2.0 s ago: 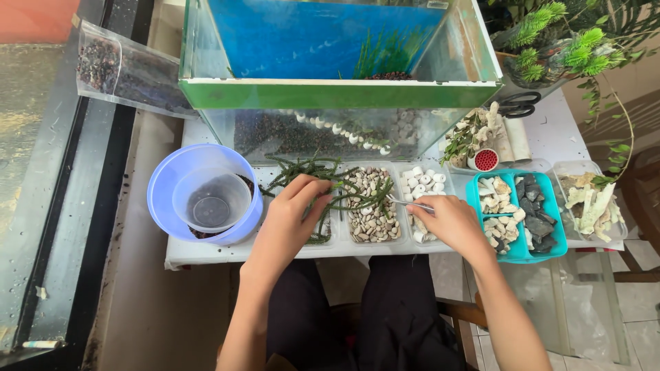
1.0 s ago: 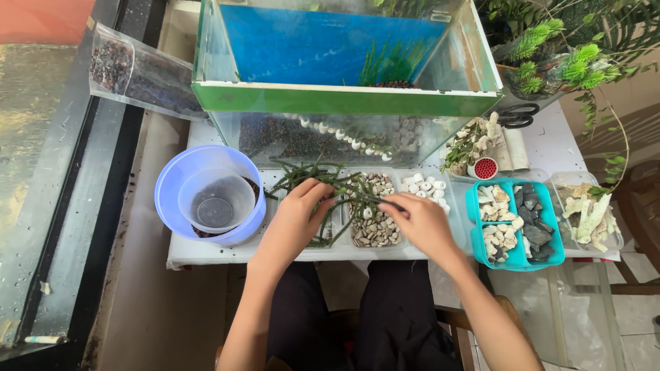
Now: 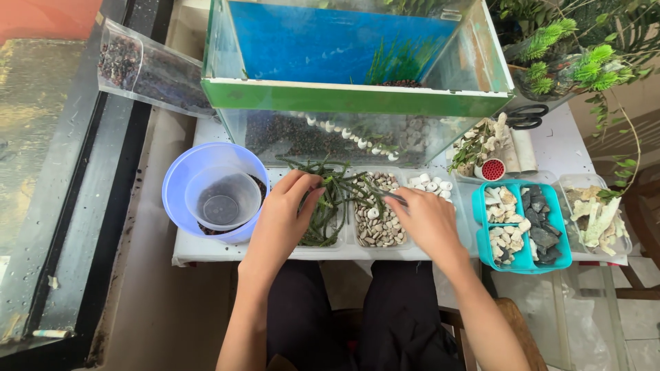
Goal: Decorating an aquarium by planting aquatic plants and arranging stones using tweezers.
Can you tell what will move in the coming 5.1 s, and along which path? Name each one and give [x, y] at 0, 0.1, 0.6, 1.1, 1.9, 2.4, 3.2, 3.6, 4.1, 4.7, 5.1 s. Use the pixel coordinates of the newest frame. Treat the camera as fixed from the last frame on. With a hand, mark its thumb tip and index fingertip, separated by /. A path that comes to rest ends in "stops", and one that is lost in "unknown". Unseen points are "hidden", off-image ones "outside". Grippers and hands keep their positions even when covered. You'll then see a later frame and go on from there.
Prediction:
metal tweezers: [394, 197] [402, 205] [396, 206] [402, 198] [403, 211] [392, 213] [390, 218] [393, 222] [388, 212] stops
green plant cutting with white ceramic ring: [372, 201] [373, 201] [370, 201] [372, 201] [388, 195] [385, 197] [385, 198] [389, 201] [383, 197] stops
left hand: [320, 190]/[323, 185] [321, 190]/[324, 185] [323, 192]/[326, 187] [342, 196]/[347, 189] [371, 206]/[377, 199] [374, 210]/[379, 205] [378, 208]/[381, 203] [377, 210]/[383, 204] [373, 207]/[375, 202] stops
right hand: [389, 200]/[392, 202] [398, 209]/[404, 213] [392, 208]/[392, 213] [397, 201]/[403, 205] [401, 215]/[399, 220] [391, 217]/[394, 222] [387, 222]/[391, 228] [392, 226]/[396, 233] [386, 217]/[391, 224] [383, 215]/[385, 226] [383, 216]/[385, 225]

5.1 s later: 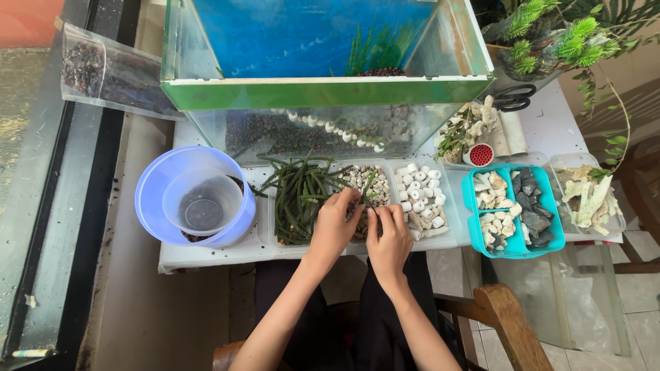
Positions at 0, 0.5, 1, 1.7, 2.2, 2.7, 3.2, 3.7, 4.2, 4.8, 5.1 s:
metal tweezers: [372, 207] [379, 216] [382, 216] [377, 217] [373, 217] [373, 213] [372, 216] [387, 220] [388, 211] [384, 212] [382, 214]
left hand: [361, 205]/[359, 197] [359, 205]/[359, 190] [355, 204]/[360, 195] [355, 204]/[360, 198] [354, 202]/[359, 196] [354, 201]/[360, 197] [354, 202]/[359, 196] [362, 199]/[360, 192] [350, 195]/[353, 184] [361, 203]/[365, 192] [360, 203]/[361, 198]
right hand: [370, 210]/[373, 220] [375, 218]/[380, 223] [379, 217]/[387, 228] [377, 220]/[385, 232] [377, 222]/[385, 235] [375, 223]/[385, 229] [374, 224]/[376, 233] [382, 226]/[392, 229] [385, 216]/[389, 220] [382, 217]/[385, 219] [382, 220]/[384, 223]

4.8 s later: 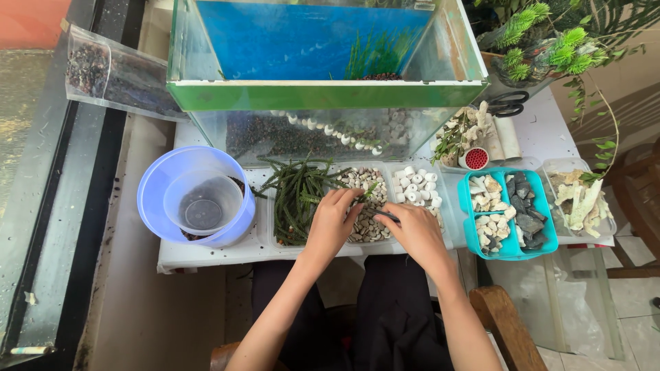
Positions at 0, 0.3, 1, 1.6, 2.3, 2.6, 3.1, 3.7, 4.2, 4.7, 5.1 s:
left hand: [359, 204]/[364, 193] [358, 204]/[360, 199] [351, 202]/[361, 197] [360, 204]/[362, 188] [354, 205]/[358, 183] [352, 205]/[357, 179] [354, 205]/[360, 173] [355, 206]/[362, 178] [353, 205]/[364, 176] stops

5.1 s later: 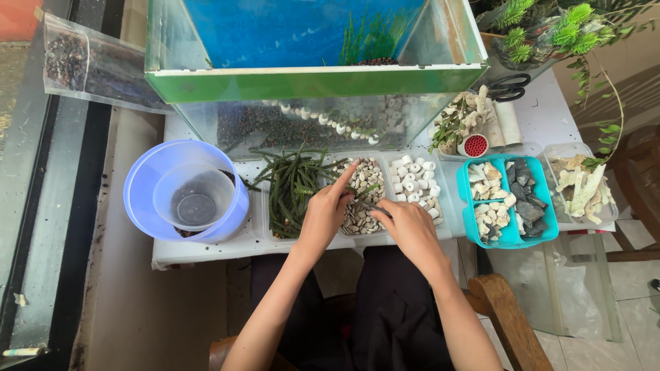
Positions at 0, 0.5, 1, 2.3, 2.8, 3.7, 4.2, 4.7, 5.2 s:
metal tweezers: [374, 207] [375, 206] [384, 205] [384, 197] [386, 200] [383, 194] [475, 70] [395, 25] hidden
green plant cutting with white ceramic ring: [363, 193] [355, 191] [357, 192] [359, 190] [358, 176] [358, 176] [431, 33] [381, 16] [390, 42]
left hand: [351, 198]/[357, 163] [347, 197]/[352, 162] [327, 189]/[336, 156] [355, 205]/[352, 192] [350, 187]/[340, 180] [364, 193]/[338, 171] [369, 202]/[356, 177] [365, 204]/[361, 189] [364, 205]/[361, 191]
right hand: [375, 213]/[381, 219] [375, 212]/[382, 219] [383, 211]/[387, 213] [379, 203]/[383, 201] [380, 207]/[384, 210] [381, 199]/[383, 200] [464, 63]/[466, 77] [397, 19]/[416, 42] [402, 39]/[424, 49]

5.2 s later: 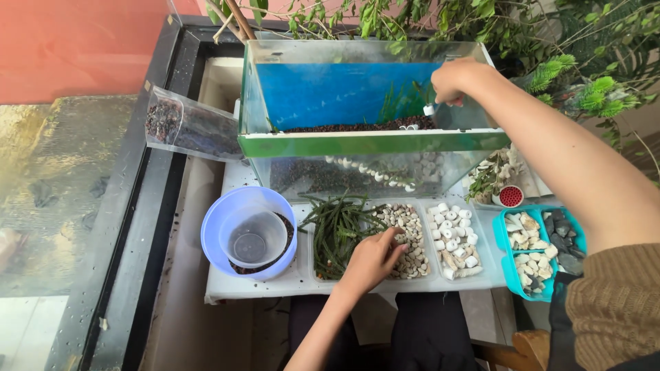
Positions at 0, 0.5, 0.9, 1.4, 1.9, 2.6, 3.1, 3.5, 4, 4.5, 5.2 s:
metal tweezers: hidden hidden hidden hidden hidden [450, 236] [412, 238] [379, 225] [349, 246] [370, 239] [354, 248]
left hand: [405, 248]/[401, 234] [403, 246]/[404, 233] [403, 249]/[405, 232] [402, 250]/[401, 235] [404, 249]/[402, 236] [411, 274]/[417, 241] [418, 353]/[423, 326] [396, 349]/[383, 336] [397, 350]/[388, 336] stops
right hand: [437, 99]/[458, 109] [435, 112]/[445, 121] [433, 117]/[442, 125] [431, 118]/[442, 126] [436, 110]/[451, 121] [449, 247]/[438, 241] [412, 247]/[408, 233] [388, 231]/[393, 232] [356, 254]/[364, 267] [378, 246]/[381, 250] [369, 253]/[367, 263]

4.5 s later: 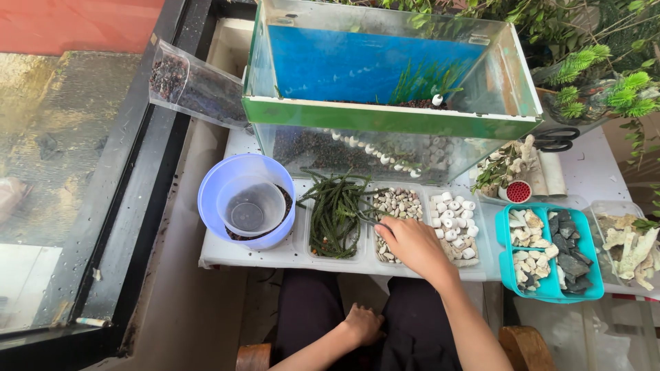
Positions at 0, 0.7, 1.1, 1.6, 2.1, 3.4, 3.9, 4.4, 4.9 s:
metal tweezers: [372, 221] [355, 228] [352, 229] [346, 225] [353, 230] [382, 189] [356, 214] [381, 209] [378, 210]
leafy green plant sprig: [343, 212] [343, 212] [343, 212] [343, 212] [330, 226] [356, 202] stops
right hand: [379, 228]/[382, 232] [370, 234]/[367, 244] [360, 239]/[366, 239] [354, 235]/[358, 234] [369, 236]/[362, 241] [398, 199]/[398, 196] [368, 216]/[374, 232] [393, 212]/[415, 224] [389, 213]/[406, 222]

